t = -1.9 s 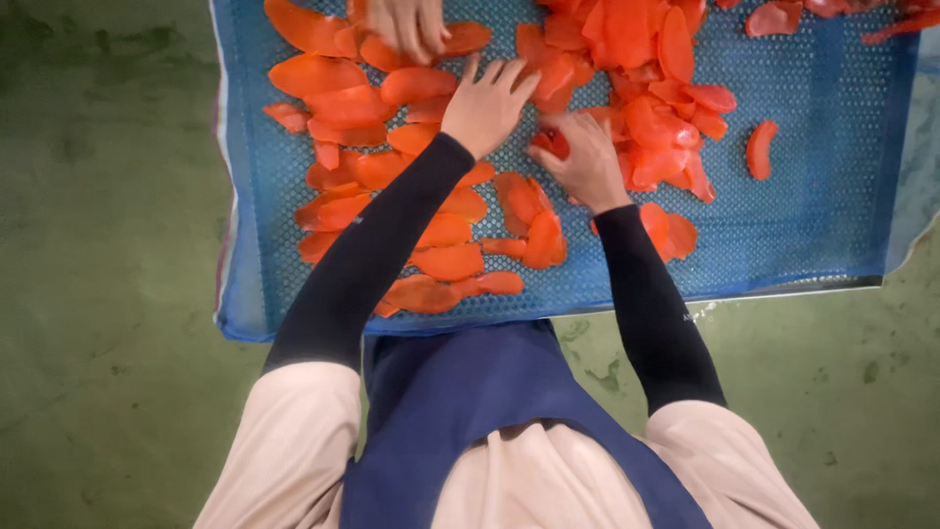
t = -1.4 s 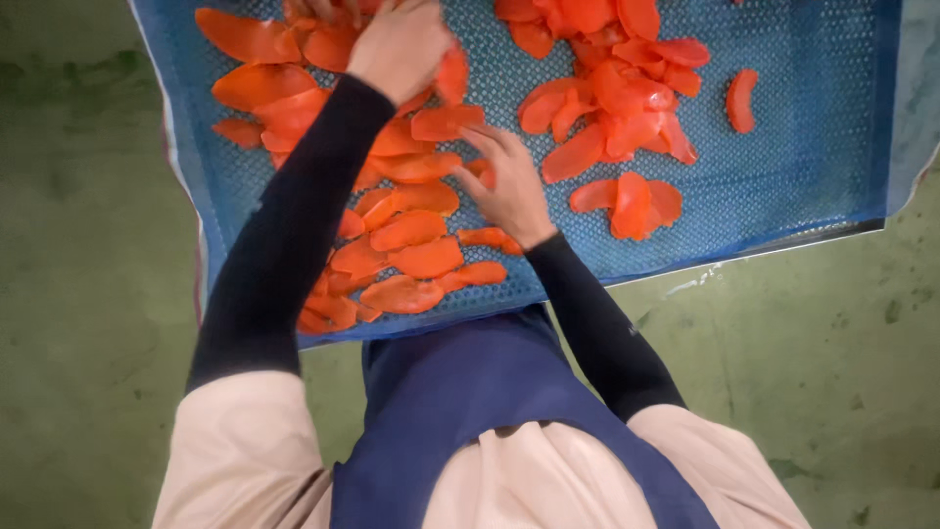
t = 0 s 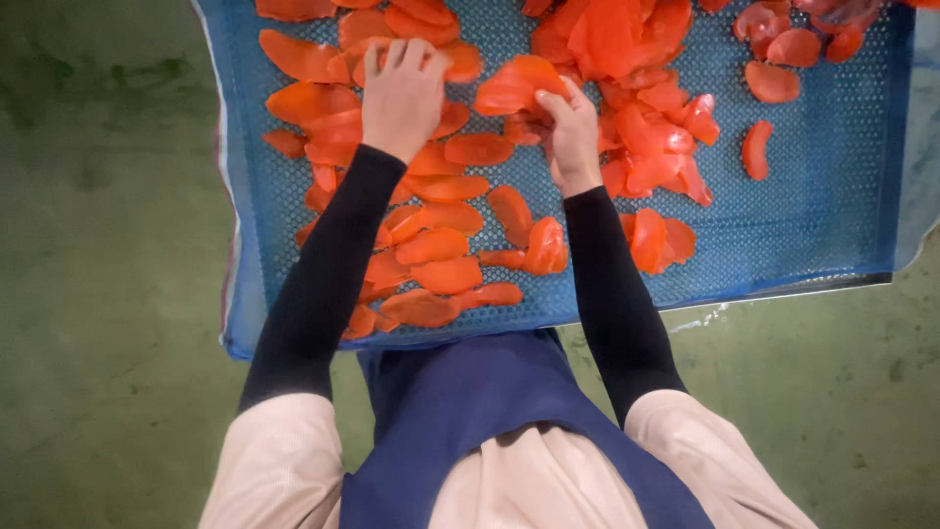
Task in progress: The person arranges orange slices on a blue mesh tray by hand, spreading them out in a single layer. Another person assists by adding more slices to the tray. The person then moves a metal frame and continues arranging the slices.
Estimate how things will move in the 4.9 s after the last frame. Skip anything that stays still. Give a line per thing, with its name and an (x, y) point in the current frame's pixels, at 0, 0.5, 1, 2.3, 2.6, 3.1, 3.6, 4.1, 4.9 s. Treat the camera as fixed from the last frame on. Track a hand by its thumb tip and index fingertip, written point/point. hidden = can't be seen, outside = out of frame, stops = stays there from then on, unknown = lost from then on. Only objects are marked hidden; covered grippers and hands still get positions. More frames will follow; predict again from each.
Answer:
oval orange slice: (510, 215) (510, 215) (510, 215) (520, 180) (558, 154) (530, 123) stops
glossy orange slice: (545, 245) (545, 245) (545, 245) (545, 245) (545, 245) (542, 264) (540, 248) (523, 242) (537, 210)
narrow orange slice: (502, 259) (502, 259) (502, 259) (502, 259) (502, 259) hidden hidden hidden (526, 252)
left hand: (436, 75)/(442, 64) (465, 93)/(451, 113) (490, 58)/(506, 24) (546, 186)/(529, 170) (481, 169)/(481, 154) (528, 278)/(528, 242) (559, 250)/(555, 228) (535, 248)/(533, 247) (538, 259)/(528, 247)
right hand: (539, 91)/(537, 79) (504, 102)/(500, 98) (539, 152)/(519, 99) (524, 194)/(531, 186) (589, 142)/(591, 137) (553, 260)/(555, 245) (560, 235)/(565, 225) (543, 230)/(531, 231) (550, 207)/(546, 205)

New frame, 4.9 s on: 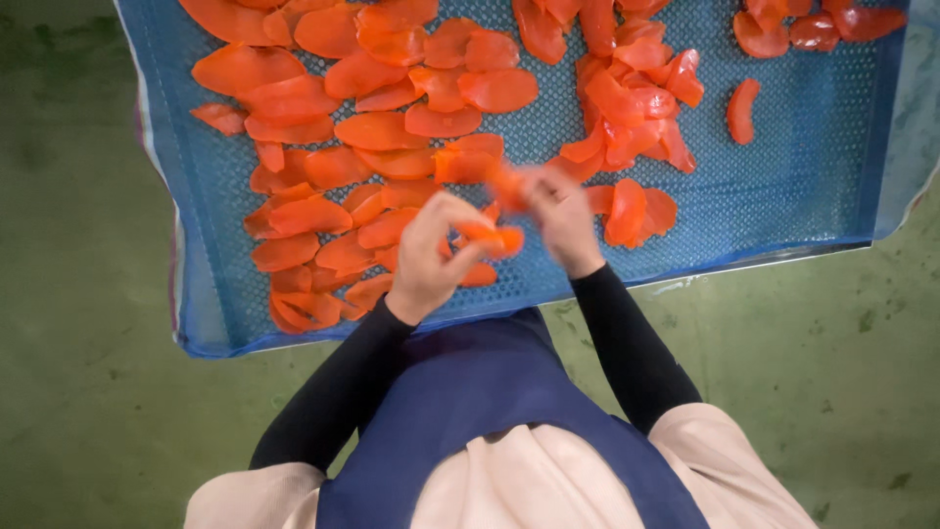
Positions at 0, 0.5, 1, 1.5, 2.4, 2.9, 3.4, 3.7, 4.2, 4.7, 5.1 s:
glossy orange slice: (507, 184) (503, 117) stops
rounded orange slice: (660, 210) (660, 210) (660, 210) (660, 210) (660, 210) (488, 258) (473, 239) stops
long orange slice: hidden hidden hidden hidden hidden hidden (627, 208) (627, 208) (597, 232) (593, 253) (593, 253)
small orange slice: hidden hidden hidden hidden hidden hidden (691, 196) (657, 253) (685, 254) stops
left hand: (501, 245)/(491, 231) (485, 251)/(471, 228) (522, 229)/(524, 208) (625, 174)/(640, 144) (515, 186)/(528, 176) (502, 252)/(499, 251) (562, 235)/(566, 216) (603, 270)/(604, 261) (528, 301)/(532, 287) (516, 278)/(514, 262) (531, 282)/(534, 271)
right hand: (518, 183)/(514, 180) (566, 184)/(554, 162) (592, 165)/(582, 132) (757, 148)/(769, 139) (596, 221)/(603, 183) (576, 225)/(571, 215) (691, 187)/(714, 168) (641, 252)/(652, 240) (573, 242)/(577, 218) (608, 255)/(608, 255) (591, 225)/(593, 206)

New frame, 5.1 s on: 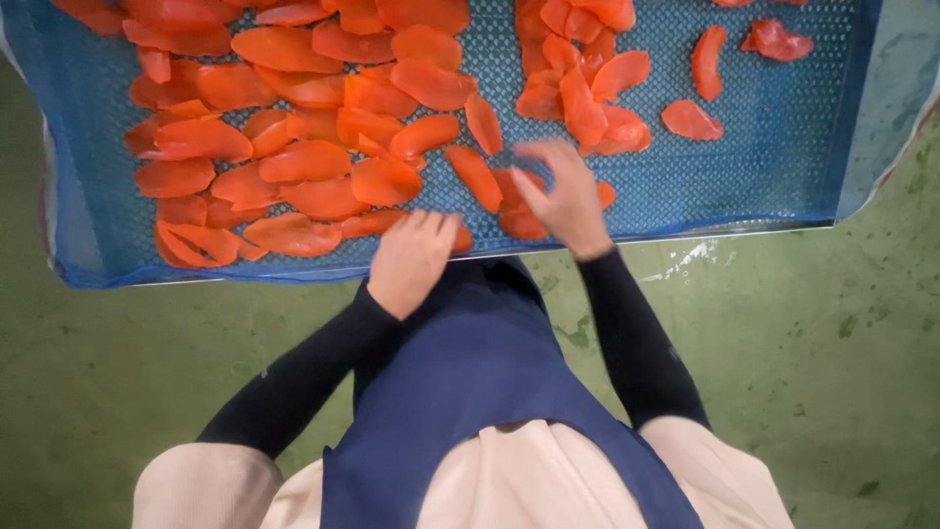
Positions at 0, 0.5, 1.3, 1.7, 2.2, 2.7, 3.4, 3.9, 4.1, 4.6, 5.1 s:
oblong orange slice: hidden hidden hidden hidden hidden hidden hidden hidden hidden (680, 163) (730, 205)
left hand: (447, 233)/(453, 222) (422, 248)/(429, 192) (502, 167)/(504, 125) (544, 133)/(537, 130) (482, 166)/(480, 112) (567, 119)/(571, 95) (499, 139)/(497, 145) (530, 148)/(549, 111) (560, 152)/(556, 155) (614, 60)/(621, 43) (629, 125)/(660, 97)
right hand: (511, 171)/(514, 149) (483, 200)/(484, 180) (564, 129)/(592, 87) (668, 117)/(666, 105) (584, 116)/(579, 98) (624, 121)/(633, 103) (598, 175)/(596, 159) (608, 182)/(612, 151) (630, 107)/(641, 48) (695, 165)/(715, 166) (703, 145)/(708, 128)

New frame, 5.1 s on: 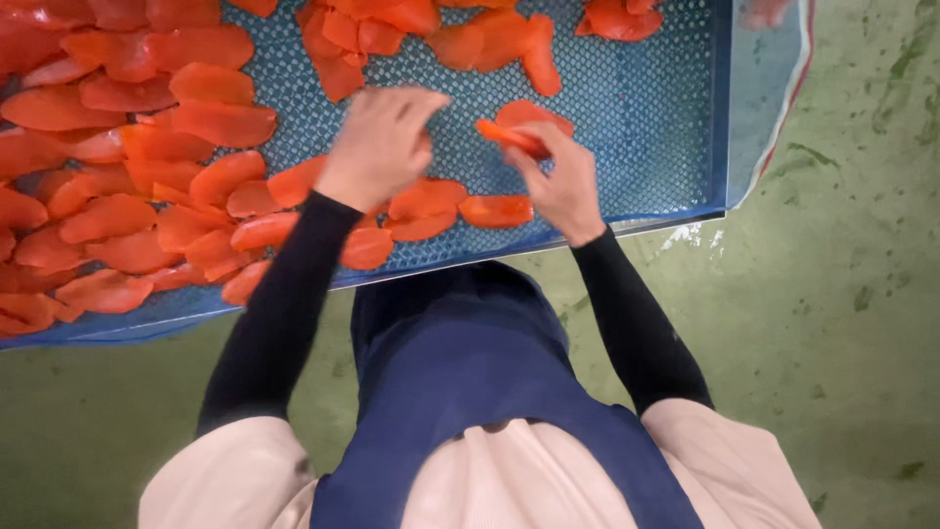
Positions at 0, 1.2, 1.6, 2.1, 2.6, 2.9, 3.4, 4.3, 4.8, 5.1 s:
flat orange slice: hidden hidden hidden hidden (410, 64) (408, 65) (408, 65) (389, 91) (321, 95) (321, 95)
left hand: (424, 136)/(445, 104) (505, 74)/(482, 7) (544, 112)/(541, 76) (494, 125)/(489, 91) (380, 120)/(367, 60) (381, 126)/(371, 102) (372, 142)/(328, 90) (398, 88)/(385, 71) (442, 203)/(439, 166) (458, 157)/(459, 131)
right hand: (506, 150)/(509, 130) (545, 134)/(548, 104) (610, 95)/(601, 74) (572, 172)/(575, 149) (404, 12)/outside (486, 153)/(489, 118) (404, 81)/(391, 29) (494, 113)/(501, 95) (471, 158)/(470, 130) (487, 199)/(482, 175)

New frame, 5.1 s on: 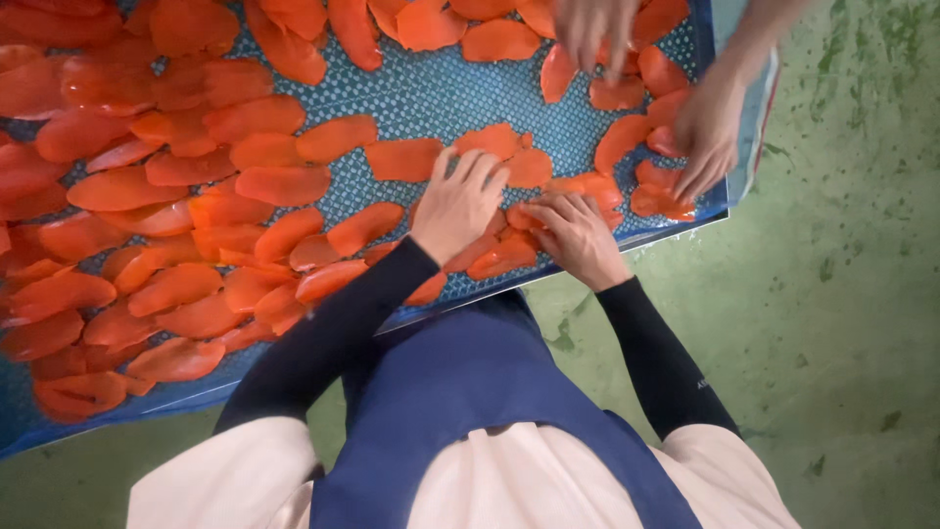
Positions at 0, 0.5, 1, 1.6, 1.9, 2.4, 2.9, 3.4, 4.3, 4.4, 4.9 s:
bunch of orange slices: hidden hidden hidden hidden hidden outside outside (349, 10) (301, 201) (257, 193) (290, 190)
left hand: (500, 195)/(501, 173) (490, 135)/(489, 109) (440, 108)/(461, 96) (428, 146)/(406, 121) (431, 168)/(407, 136) outside outside outside (298, 187)/(297, 155) (255, 193)/(227, 148) (300, 202)/(284, 177)
right hand: (530, 229)/(524, 209) (554, 150)/(564, 121) (502, 80)/(490, 55) (460, 110)/(466, 102) (454, 133)/(448, 115) (360, 34)/(344, 6) (454, 75)/(449, 61) (462, 27)/(459, 32) (332, 191)/(327, 161) (330, 189)/(332, 175) (309, 182)/(301, 168)

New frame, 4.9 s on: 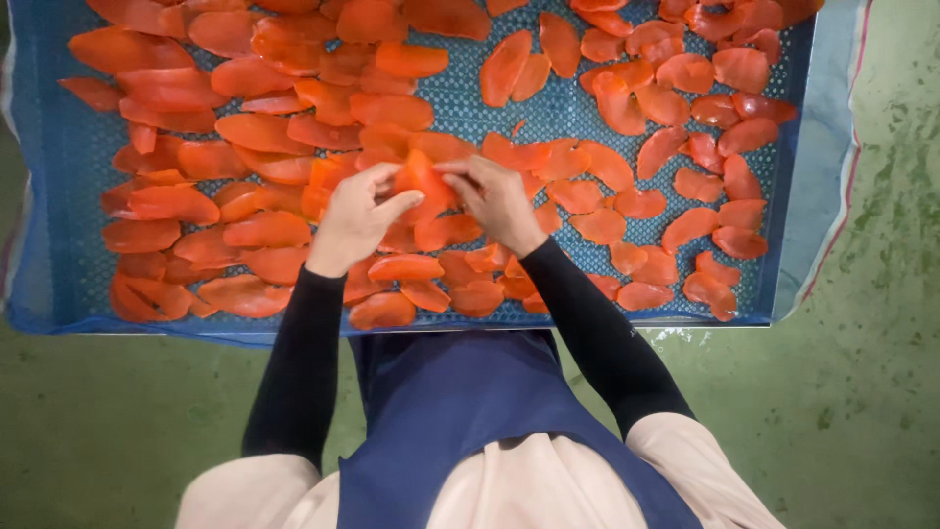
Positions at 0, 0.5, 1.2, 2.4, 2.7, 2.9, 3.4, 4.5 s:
bunch of orange slices: (420, 182) (477, 104) hidden hidden hidden hidden hidden hidden
left hand: (424, 195)/(416, 170) (452, 119)/(467, 101) (518, 86)/(518, 51) (529, 60)/(536, 55) (506, 26)/(502, 31) (513, 46)/(506, 8) (512, 103)/(513, 71) (671, 108)/(668, 106)
right hand: (441, 181)/(437, 168) (556, 118)/(570, 96) (532, 104)/(549, 49) (544, 82)/(553, 47) (553, 67)/(564, 59) (554, 60)/(564, 28) (599, 78)/(595, 56) (680, 125)/(686, 116)

